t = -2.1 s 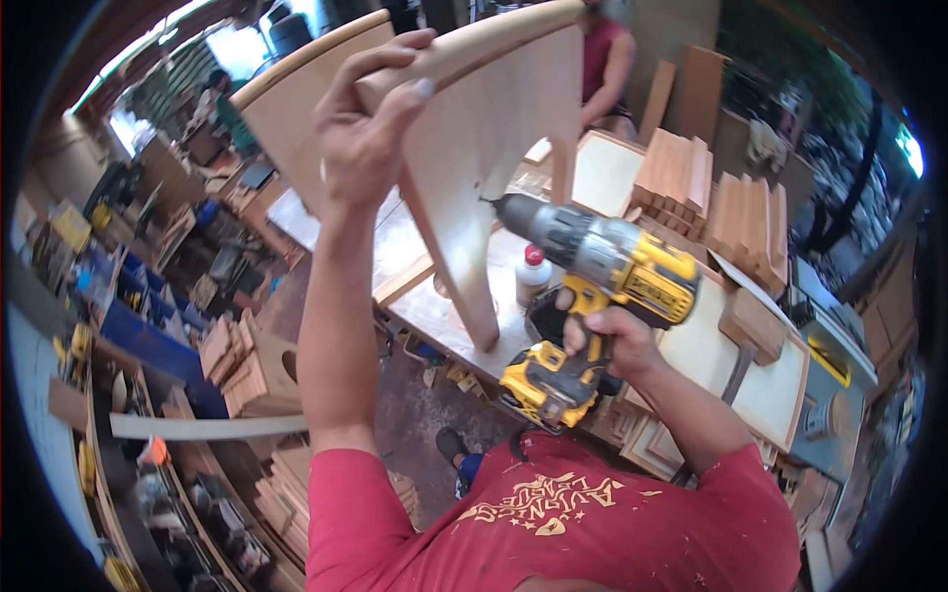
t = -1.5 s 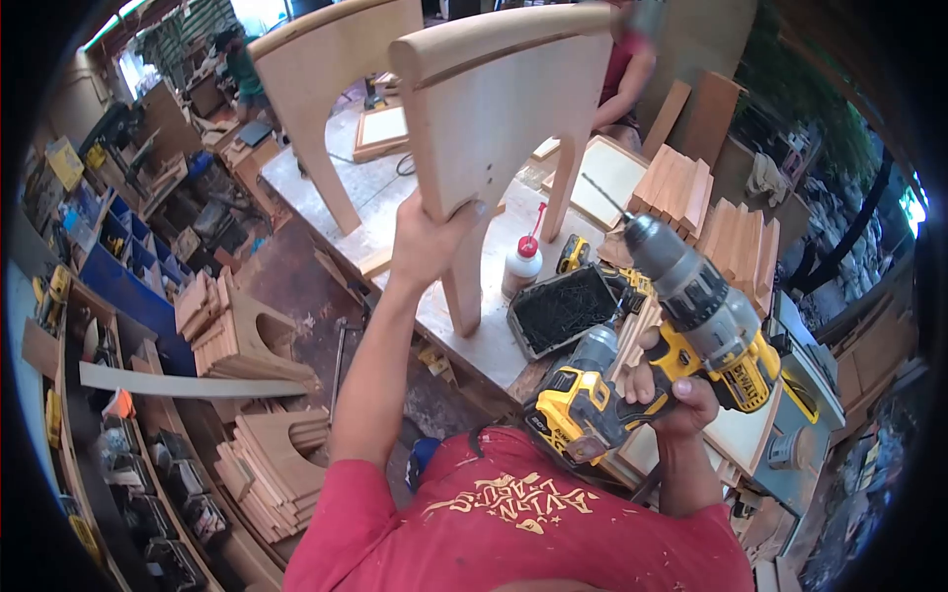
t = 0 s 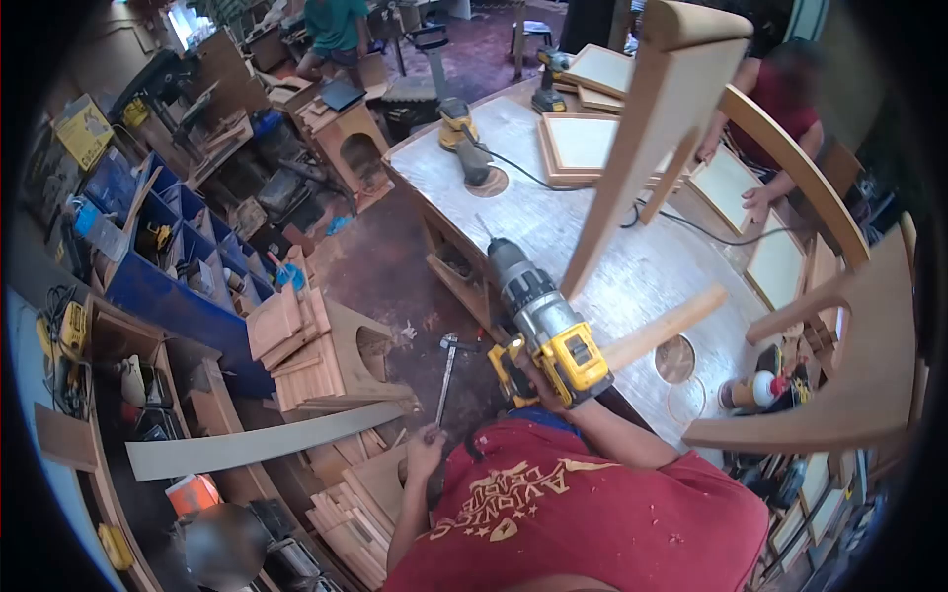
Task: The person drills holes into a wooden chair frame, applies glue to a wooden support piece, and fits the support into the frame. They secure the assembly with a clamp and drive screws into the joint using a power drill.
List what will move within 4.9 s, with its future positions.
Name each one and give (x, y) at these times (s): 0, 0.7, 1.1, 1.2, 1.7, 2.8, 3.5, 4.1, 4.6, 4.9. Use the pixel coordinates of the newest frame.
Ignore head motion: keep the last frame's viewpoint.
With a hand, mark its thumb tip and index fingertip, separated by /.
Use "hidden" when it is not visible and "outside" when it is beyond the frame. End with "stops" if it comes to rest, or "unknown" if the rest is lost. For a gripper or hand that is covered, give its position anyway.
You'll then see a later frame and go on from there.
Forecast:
yellow and black cordless drill: (542, 333) (535, 155) (535, 106) (531, 109) (531, 114) (515, 117) stops
curved wooden support piece: (661, 330) (661, 330) (661, 330) (661, 330) (661, 330) (661, 330) (661, 330) (636, 340) stops
left hand: (445, 433)/(437, 424) (425, 212)/(414, 200) (454, 162)/(441, 147) (455, 161)/(443, 147) (457, 157)/(448, 143) (451, 228)/(445, 216) (610, 377)/(607, 342) (567, 386)/(567, 347) stops
right hand: (516, 364)/(517, 356) (503, 158)/(506, 165) (512, 110)/(517, 110) (511, 115)/(520, 112) (513, 122)/(520, 124) (574, 361)/(584, 351) (619, 442)/(625, 431) (620, 422)/(627, 412) (659, 384)/(663, 379) (659, 383)/(663, 378)

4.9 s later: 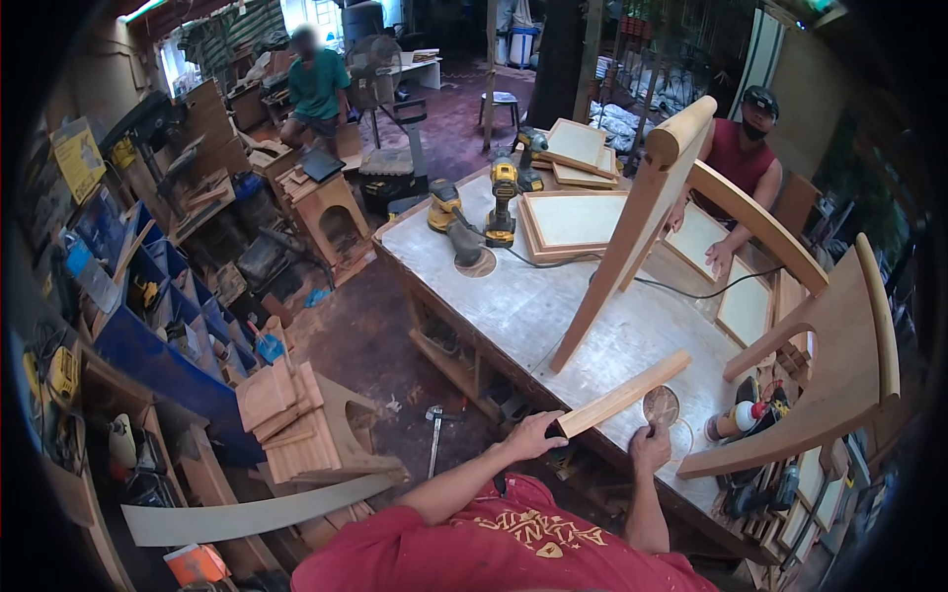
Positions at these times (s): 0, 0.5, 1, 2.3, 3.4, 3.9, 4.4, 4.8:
curved wooden support piece: (624, 395) (630, 392) (630, 394) (626, 394) (592, 392) (648, 389) (610, 416) (609, 415)
wood glue bottle with red cap: (735, 422) (735, 422) (735, 422) (735, 422) (735, 422) (735, 422) (730, 407) (677, 445)
left hand: (565, 441)/(561, 410) (570, 442)/(572, 411) (577, 443)/(572, 405) (570, 432)/(564, 429) (526, 407)/(520, 393) (639, 399)/(630, 377) (633, 397)/(612, 346) (662, 397)/(666, 338)
right hand: (649, 428)/(652, 423) (649, 429)/(653, 424) (649, 428)/(652, 423) (649, 429)/(654, 421) (691, 415)/(720, 437) (713, 409)/(730, 440) (713, 406)/(728, 417) (652, 450)/(681, 438)

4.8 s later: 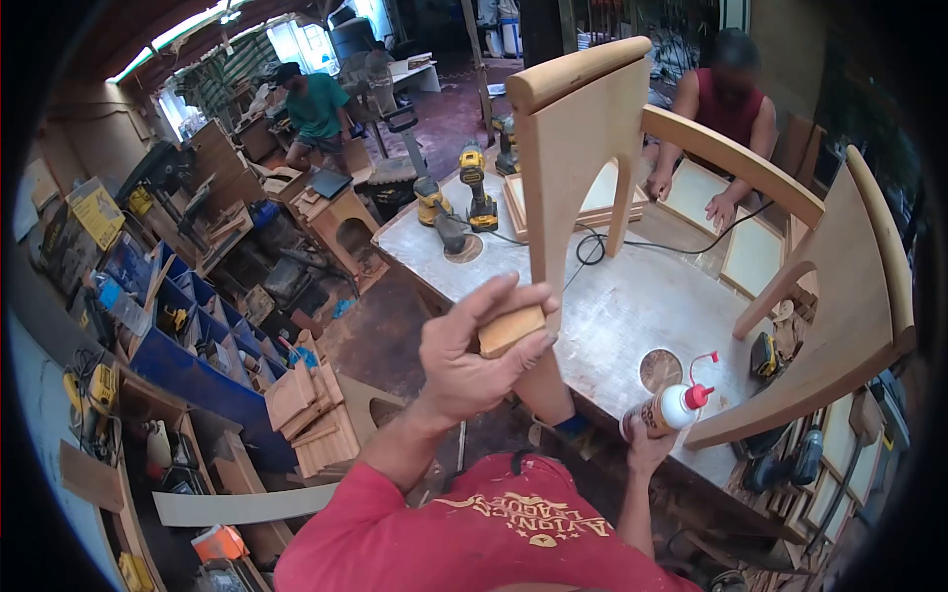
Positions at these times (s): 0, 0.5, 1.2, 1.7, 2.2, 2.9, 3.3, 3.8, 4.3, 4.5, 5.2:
curved wooden support piece: (533, 370) (618, 322) (585, 361) (607, 374) (606, 386) (599, 403) (594, 407) (591, 412) (594, 408) (592, 409) (590, 392)
wood glue bottle with red cap: (665, 411) (639, 482) (749, 537) (748, 469) (738, 397) (719, 382) (698, 370) (718, 381) (719, 378) (701, 381) (757, 459)
left hand: (552, 341)/(524, 272) (642, 343)/(639, 276) (591, 382)/(602, 352) (610, 397)/(620, 362) (613, 402)/(626, 374) (608, 420)/(624, 389) (603, 424)/(620, 394) (600, 421)/(615, 391) (601, 417)/(616, 388) (603, 421)/(619, 392) (587, 389)/(593, 364)
right hand: (639, 418)/(675, 404) (621, 500)/(627, 480) outside (732, 549)/(850, 420) (761, 400)/(809, 333) (761, 355)/(784, 326) (735, 331)/(754, 304) (751, 341)/(771, 318) (755, 342)/(771, 318) (747, 343)/(765, 318) (823, 472)/(807, 419)

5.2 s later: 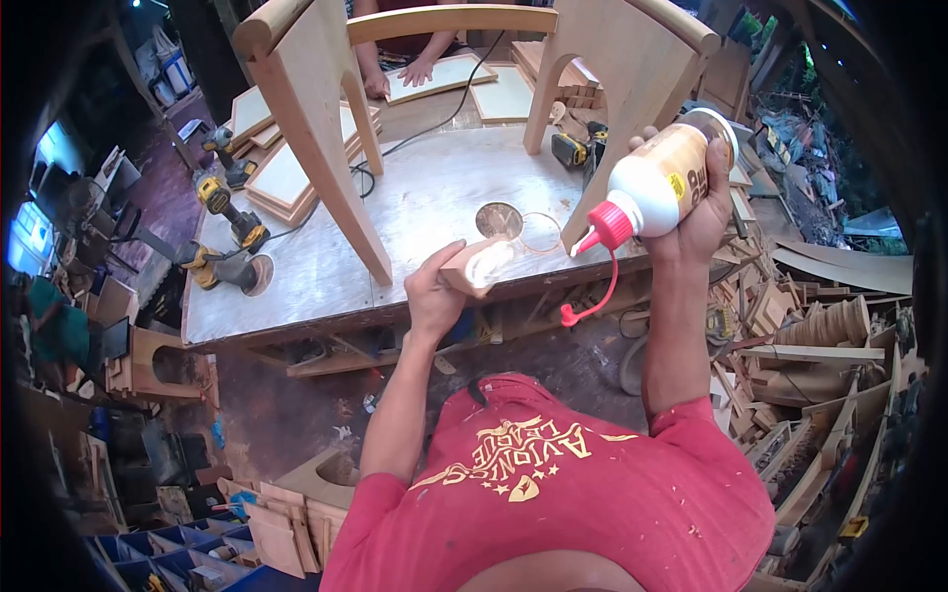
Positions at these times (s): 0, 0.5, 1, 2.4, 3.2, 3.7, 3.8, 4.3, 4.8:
curved wooden support piece: (474, 268) (384, 334) (383, 359) (356, 376) (330, 380) (396, 215) (443, 194) (552, 182) (555, 196)
wood glue bottle with red cap: (667, 178) (558, 223) (493, 220) (487, 181) (462, 145) stops
left hand: (469, 269)/(456, 245) (325, 326)/(341, 314) (327, 352)/(343, 336) (309, 378)/(321, 358) (258, 444)/(250, 394) (464, 227)/(441, 212) (492, 228)/(473, 212) (560, 232)/(540, 210) (574, 243)/(551, 215)
right hand: (723, 147)/(678, 125) (596, 184)/(547, 179) (513, 183)/(485, 179) (510, 148)/(481, 152) (474, 160)/(444, 160) (519, 232)/(506, 222) (530, 247)/(516, 219) (526, 290)/(506, 248) (526, 277)/(510, 254)

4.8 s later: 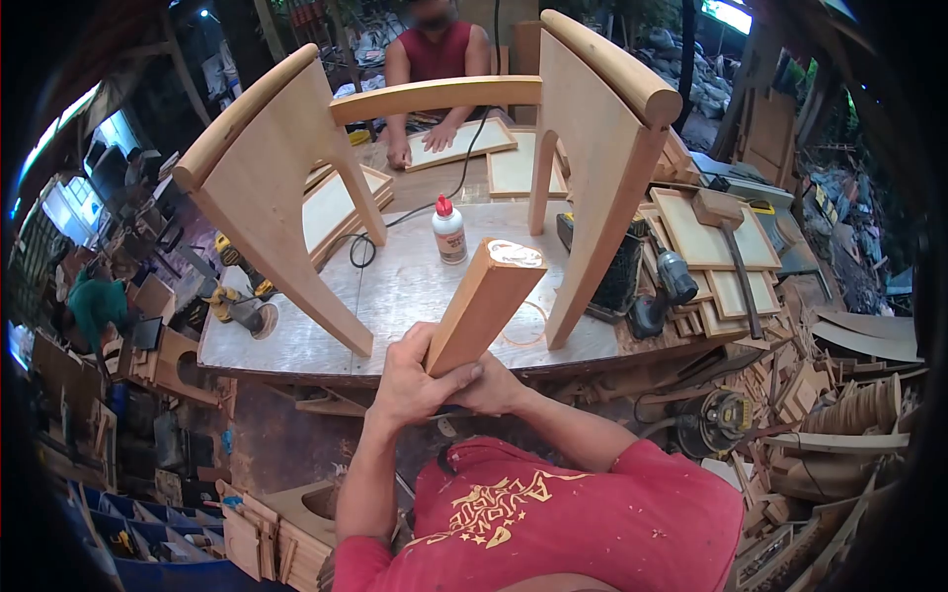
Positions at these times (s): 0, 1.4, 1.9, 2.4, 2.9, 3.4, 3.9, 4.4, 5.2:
curved wooden support piece: (477, 314) (432, 308) (378, 296) (324, 265) (342, 223) (354, 210) (364, 211) (386, 200) (391, 195)
wooden chair frame: (436, 93) (436, 93) (436, 93) (436, 93) (429, 95) (431, 95) (425, 95) (418, 96) (410, 94)
left hand: (477, 370)/(460, 338) (403, 385)/(372, 341) (182, 459)/(181, 432) (277, 339)/(254, 301) (298, 281)/(266, 246) (304, 282)/(289, 250) (303, 283)/(289, 252) (301, 280)/(293, 258) (302, 278)/(296, 263)
right hand: (437, 392)/(428, 366) (393, 362)/(377, 335) (374, 327)/(353, 283) (348, 280)/(341, 222) (396, 228)/(378, 178) (403, 216)/(387, 170) (416, 204)/(395, 169) (415, 202)/(407, 175) (409, 201)/(405, 176)

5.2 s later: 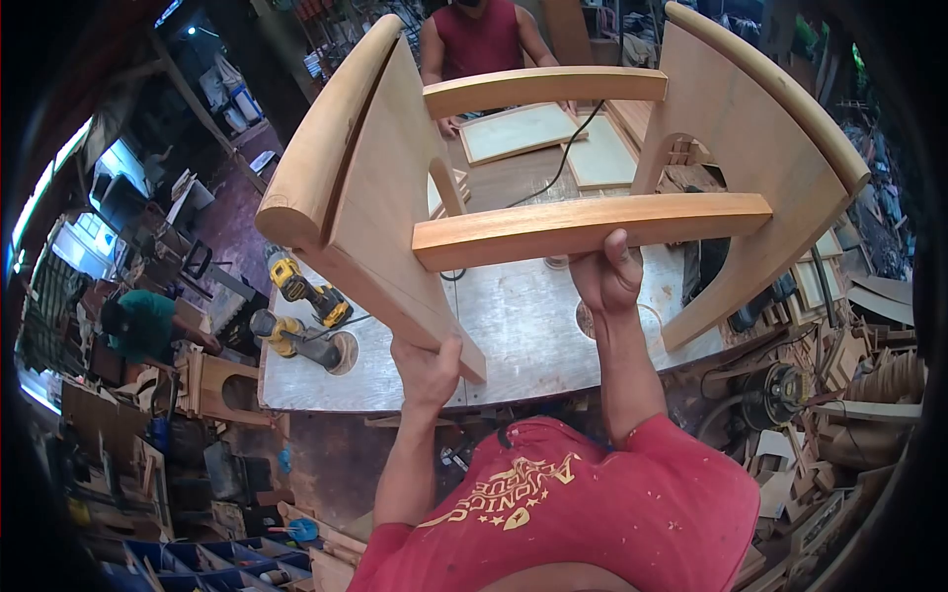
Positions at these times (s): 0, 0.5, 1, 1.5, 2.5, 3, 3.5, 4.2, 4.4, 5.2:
curved wooden support piece: (592, 225) (591, 225) (632, 222) (619, 222) (630, 225) stops
wooden chair frame: (545, 84) (545, 85) (585, 84) (585, 84) (597, 80) stops
left hand: (452, 330)/(435, 310) (450, 323)/(426, 303) (498, 379)/(454, 349) (720, 268)/(703, 220) (759, 228)/(745, 206) (757, 230)/(748, 204) (757, 229)/(750, 205) (757, 230)/(749, 203) (756, 232)/(745, 203) (753, 237)/(727, 186)
right hand: (624, 236)/(605, 200) (626, 237)/(601, 193) (709, 226)/(679, 184) (764, 294)/(785, 275) (770, 231)/(778, 222) (770, 231)/(780, 220) (770, 232)/(782, 221) (771, 232)/(781, 220) (771, 232)/(781, 218) (766, 241)/(782, 223)

